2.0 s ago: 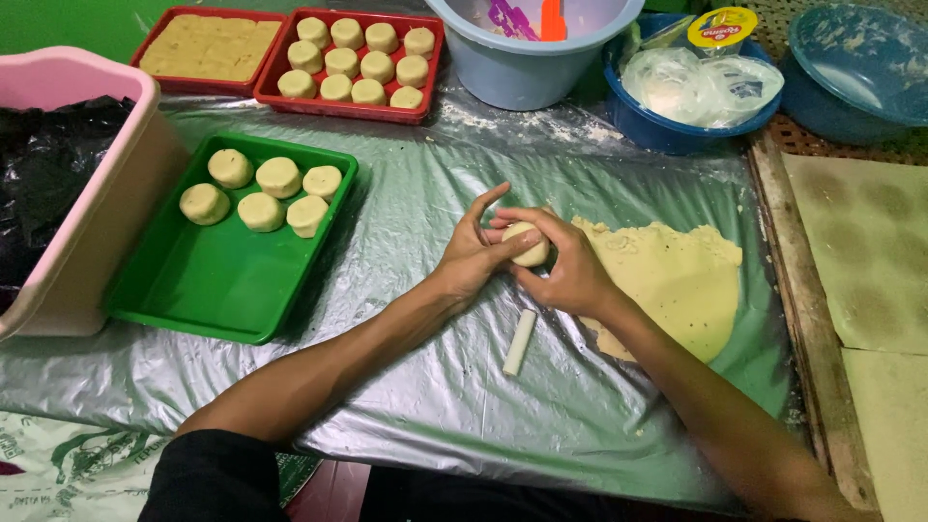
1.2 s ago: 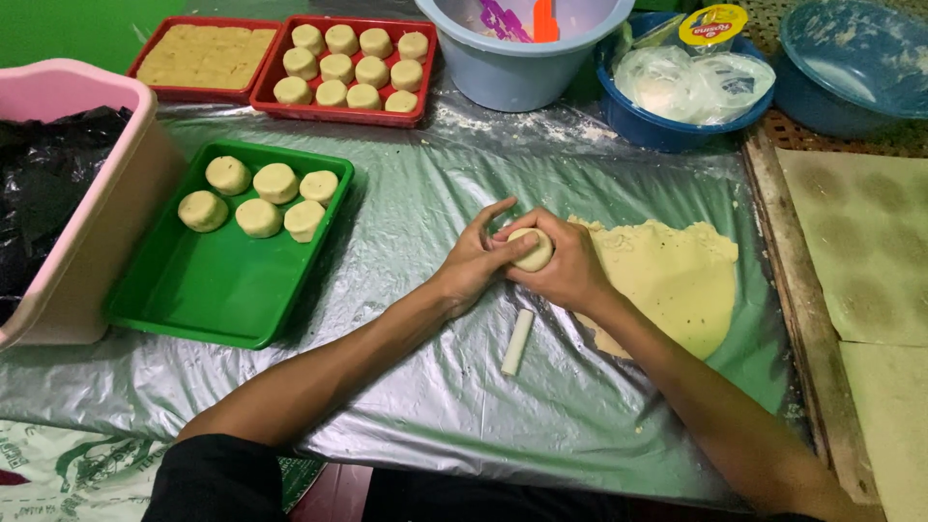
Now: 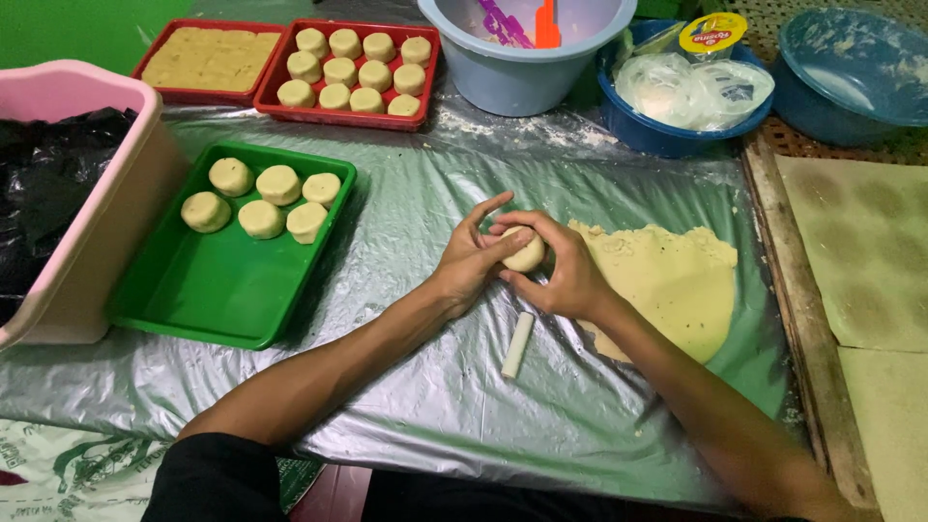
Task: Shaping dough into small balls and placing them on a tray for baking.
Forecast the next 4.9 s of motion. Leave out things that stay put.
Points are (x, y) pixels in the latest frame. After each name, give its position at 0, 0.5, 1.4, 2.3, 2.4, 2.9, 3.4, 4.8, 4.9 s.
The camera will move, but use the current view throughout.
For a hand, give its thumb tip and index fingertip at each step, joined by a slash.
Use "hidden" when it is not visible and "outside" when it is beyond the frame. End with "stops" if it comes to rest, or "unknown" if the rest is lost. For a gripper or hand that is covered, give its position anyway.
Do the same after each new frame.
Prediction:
round dough ball: (522, 249) (514, 239) (510, 243) (515, 245) (515, 244) (511, 241) (494, 236) (507, 249) (502, 246)
left hand: (525, 235)/(508, 195) (538, 244)/(523, 201) (527, 231)/(514, 198) (528, 236)/(515, 197) (531, 239)/(516, 198) (535, 241)/(519, 202) (536, 247)/(516, 210) (539, 273)/(534, 257) (539, 269)/(531, 253)
right hand: (498, 275)/(497, 226) (514, 267)/(498, 213) (498, 276)/(492, 217) (494, 278)/(496, 213) (502, 273)/(495, 220) (510, 268)/(504, 216) (513, 262)/(499, 213) (509, 254)/(486, 232) (498, 264)/(483, 236)

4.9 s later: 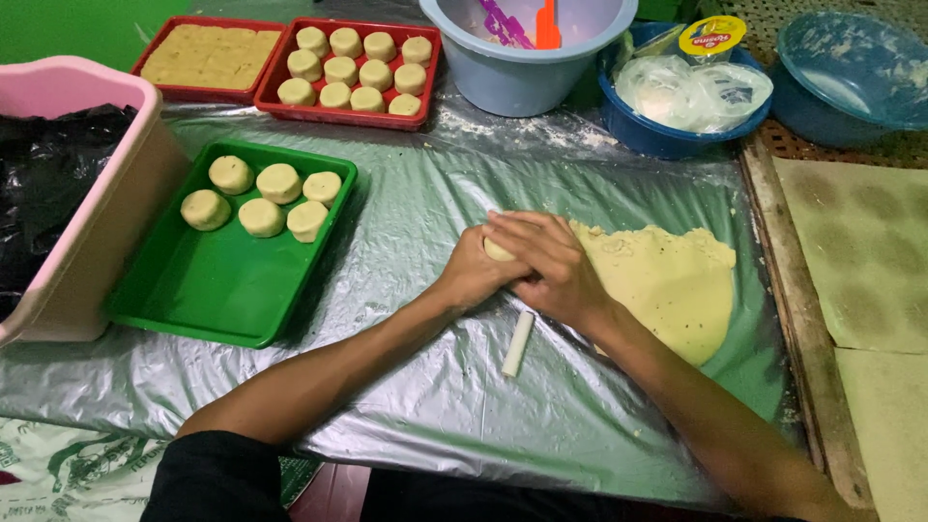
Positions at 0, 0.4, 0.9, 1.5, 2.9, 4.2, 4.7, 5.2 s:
right hand: (499, 262)/(485, 234) (495, 262)/(483, 225) (497, 257)/(485, 229) (507, 256)/(488, 229) (530, 257)/(496, 214) (501, 264)/(479, 245) (514, 254)/(484, 233) (517, 259)/(483, 229)

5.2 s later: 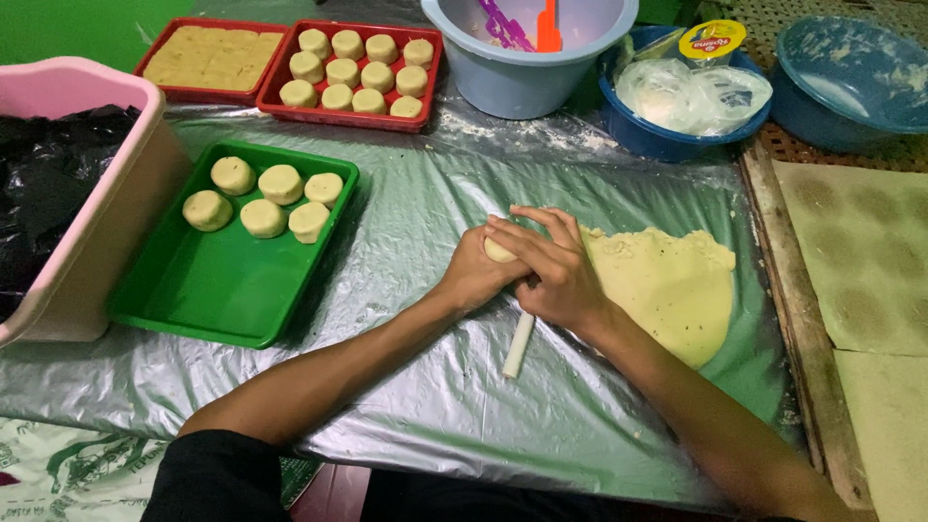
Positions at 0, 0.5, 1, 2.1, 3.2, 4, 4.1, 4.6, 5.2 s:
round dough ball: (503, 246) (503, 245) (504, 245) (502, 248) (503, 245) (509, 239) (511, 242) (524, 241) (520, 255)
left hand: (540, 266)/(530, 249) (541, 264)/(528, 246) (542, 265)/(529, 244) (534, 269)/(529, 246) (542, 267)/(529, 244) (522, 226)/(507, 204) (523, 227)/(508, 201) (538, 244)/(511, 198) (536, 247)/(517, 197)
right hand: (517, 259)/(484, 229) (524, 264)/(486, 223) (521, 265)/(488, 218) (500, 262)/(478, 238) (519, 257)/(493, 219) (504, 260)/(518, 225) (503, 263)/(517, 223) (516, 242)/(505, 217) (496, 274)/(503, 224)

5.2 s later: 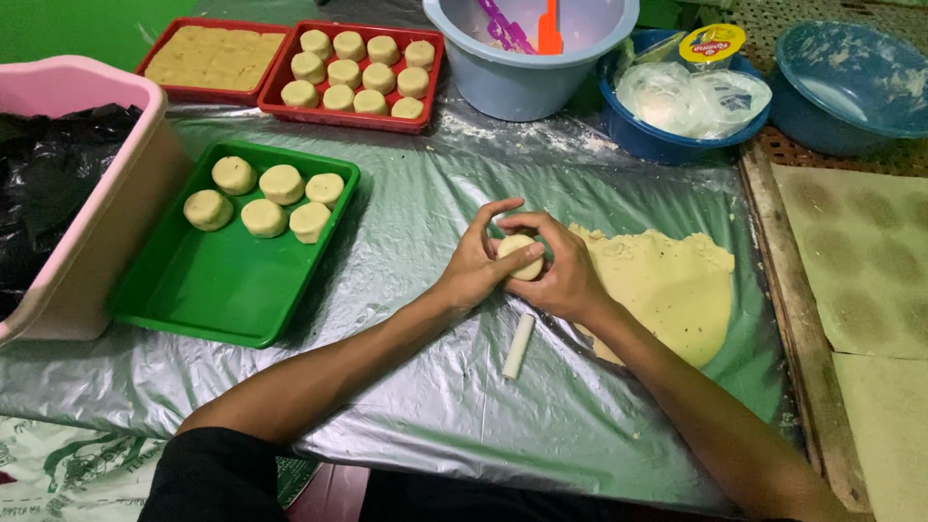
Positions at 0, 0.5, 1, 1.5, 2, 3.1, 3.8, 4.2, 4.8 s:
round dough ball: (521, 257) (525, 259) (529, 255) (531, 257) (526, 254) (526, 241) (511, 234) (505, 245) (503, 249)
left hand: (537, 249)/(518, 199) (535, 245)/(518, 201) (540, 255)/(518, 201) (556, 287)/(538, 216) (555, 274)/(534, 205) (541, 255)/(534, 215) (541, 244)/(528, 208) (543, 267)/(531, 250) (545, 274)/(535, 250)
right hand: (497, 276)/(504, 226) (495, 279)/(497, 235) (495, 265)/(502, 235) (507, 269)/(506, 241) (507, 264)/(505, 226) (508, 261)/(510, 219) (513, 245)/(506, 211) (510, 258)/(494, 230) (513, 259)/(488, 229)

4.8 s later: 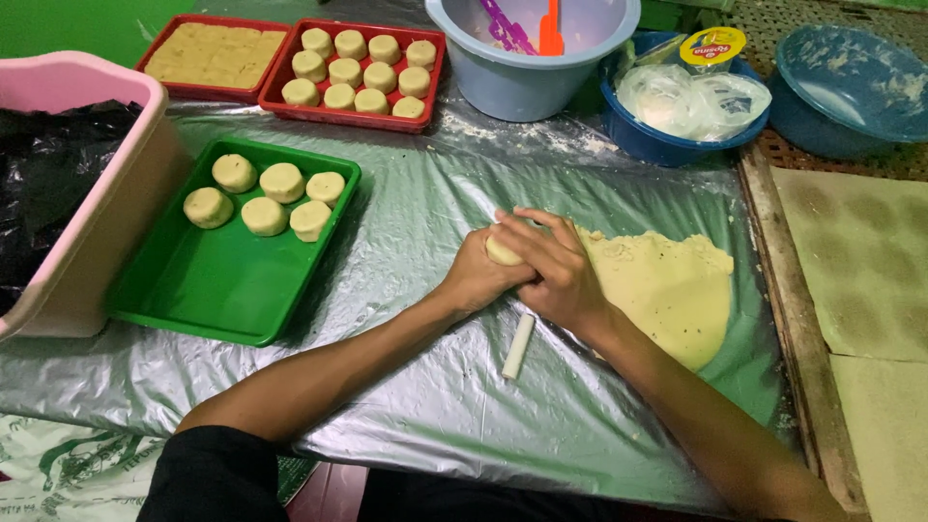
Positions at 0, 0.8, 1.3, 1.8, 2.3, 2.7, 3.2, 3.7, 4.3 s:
round dough ball: (506, 248) (491, 256) (491, 250) (267, 198) (161, 264) (158, 266) (148, 259) (179, 276) (179, 276)
left hand: (547, 273)/(537, 250) (512, 235)/(514, 208) (466, 207)/(508, 218) (532, 252)/(549, 275) (536, 255)/(554, 271) (526, 260)/(547, 275) (524, 262)/(546, 270) (568, 271)/(569, 266) (529, 267)/(529, 252)
right hand: (515, 258)/(491, 227) (494, 279)/(478, 222) (511, 275)/(500, 219) (305, 228)/(278, 172) (174, 278)/(166, 252) (180, 283)/(159, 234) (179, 279)/(156, 239) (261, 290)/(243, 260) (594, 209)/(588, 188)

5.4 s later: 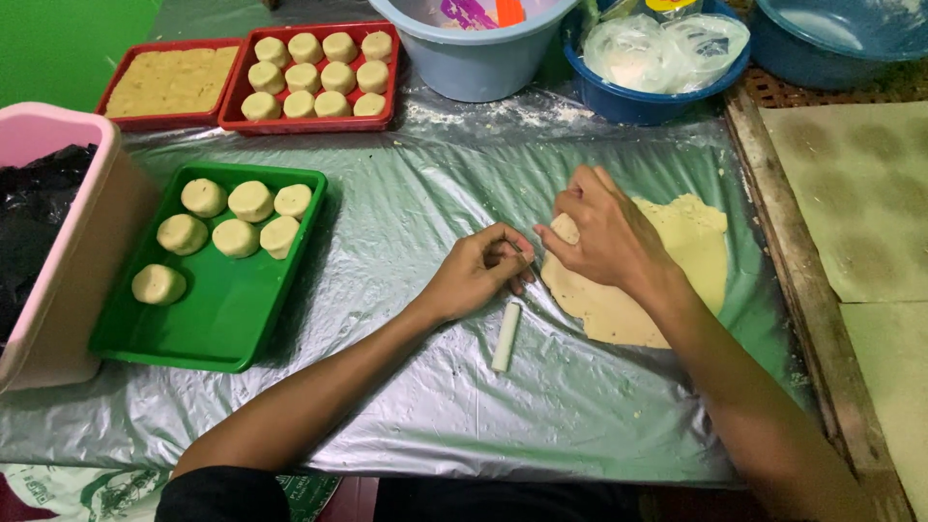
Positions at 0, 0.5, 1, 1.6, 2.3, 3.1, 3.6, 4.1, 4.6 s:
left hand: (528, 258)/(530, 251) (528, 259)/(529, 254) (534, 275)/(535, 258) (551, 311)/(573, 274) (558, 316)/(575, 275) (559, 302)/(573, 268) (560, 306)/(566, 279) (551, 293)/(550, 274) (545, 286)/(545, 271)
right hand: (540, 232)/(568, 223) (537, 244)/(574, 234) (546, 215)/(583, 233) (578, 179)/(603, 226) (601, 161)/(621, 210) (573, 172)/(602, 215) (632, 129)/(638, 192) (655, 136)/(641, 199) (683, 137)/(655, 203)

